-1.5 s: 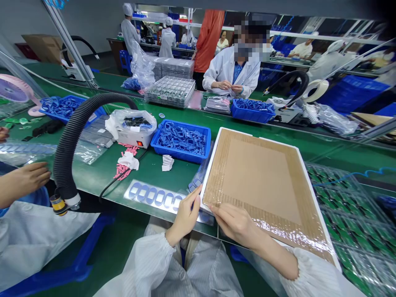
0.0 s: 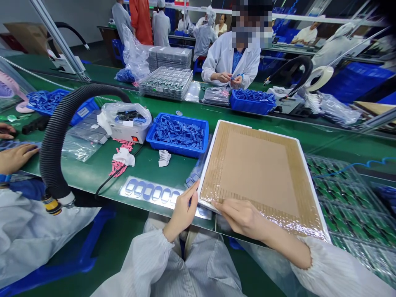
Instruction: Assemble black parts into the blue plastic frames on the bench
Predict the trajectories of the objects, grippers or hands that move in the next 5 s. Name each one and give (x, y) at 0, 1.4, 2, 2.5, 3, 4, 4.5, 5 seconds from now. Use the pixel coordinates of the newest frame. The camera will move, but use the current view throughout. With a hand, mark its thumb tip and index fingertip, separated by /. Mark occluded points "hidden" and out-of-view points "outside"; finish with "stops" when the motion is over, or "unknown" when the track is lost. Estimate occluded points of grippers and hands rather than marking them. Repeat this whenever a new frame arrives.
small yellow-handled craft knife: (217, 205) (301, 217) (215, 187) (209, 186) (204, 185) (200, 181) (200, 184) hidden
taped brown cardboard lid: (258, 173) (257, 170) (252, 169) (248, 172) (245, 172) (244, 174) stops
white foam box: (258, 177) (257, 175) (252, 174) (248, 177) (245, 176) (244, 179) stops
left hand: (197, 193)/(201, 180) (197, 193)/(200, 180) (195, 194)/(195, 177) (193, 196)/(195, 180) (195, 204)/(192, 180) (208, 211)/(195, 179) (207, 211)/(195, 179) (202, 206)/(189, 177)
right hand: (222, 210)/(213, 207) (303, 221)/(292, 213) (211, 183)/(209, 185) (205, 184)/(205, 185) (196, 184)/(201, 184) (194, 179)/(200, 191) (196, 184)/(199, 193) (198, 184)/(198, 196)

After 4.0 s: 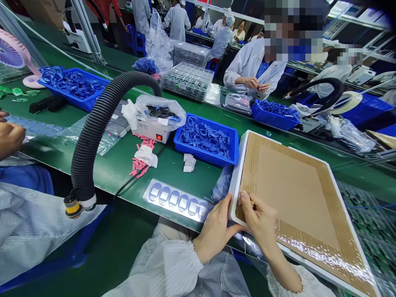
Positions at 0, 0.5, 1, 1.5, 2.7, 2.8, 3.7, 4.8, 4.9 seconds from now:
small yellow-handled craft knife: (246, 198) (243, 201) hidden hidden hidden hidden (384, 259) outside outside
taped brown cardboard lid: (293, 196) (294, 196) (295, 199) (293, 200) (279, 185) (274, 181) (305, 203) (294, 191) (294, 191)
white foam box: (291, 201) (292, 201) (293, 204) (291, 205) (278, 187) (272, 184) (304, 209) (295, 197) (295, 197)
left hand: (247, 232)/(232, 193) (246, 231)/(233, 193) (238, 224)/(228, 189) (236, 222)/(226, 189) (258, 230)/(233, 192) (260, 232)/(233, 192) (249, 211)/(245, 189) (284, 215)/(275, 190) (284, 214)/(275, 190)
right hand: (241, 195)/(242, 209) (242, 202)/(239, 210) (247, 203)/(240, 214) (244, 219)/(236, 226) unknown

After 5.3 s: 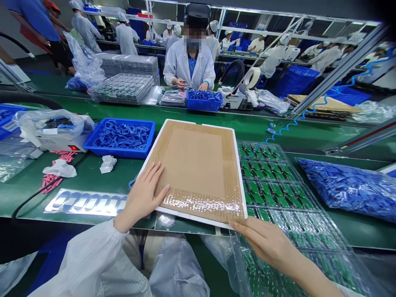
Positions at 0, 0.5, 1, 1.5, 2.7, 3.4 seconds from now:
small yellow-handled craft knife: (235, 224) (249, 229) (254, 227) (290, 214) (249, 211) (248, 220)
right hand: (248, 229)/(230, 224) (270, 232)/(243, 227) (264, 231)/(248, 227) (280, 213)/(271, 207) (248, 207)/(244, 203) (246, 215)/(243, 213)

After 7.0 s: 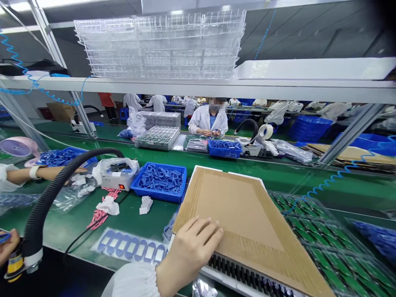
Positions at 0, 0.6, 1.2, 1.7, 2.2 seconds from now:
taped brown cardboard lid: (241, 218) (228, 216) stops
left hand: (212, 239)/(223, 231) (197, 240)/(200, 231) (194, 239)/(197, 233) (193, 239)/(196, 233) (191, 239)/(195, 233)

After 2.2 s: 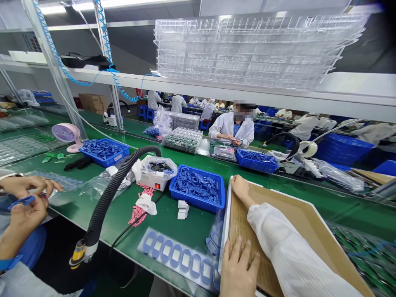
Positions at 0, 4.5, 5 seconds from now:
left hand: (259, 263)/(257, 255) (177, 267)/(175, 283) unknown
right hand: (231, 179)/(234, 179) (239, 179)/(240, 181) (241, 177)/(240, 181)

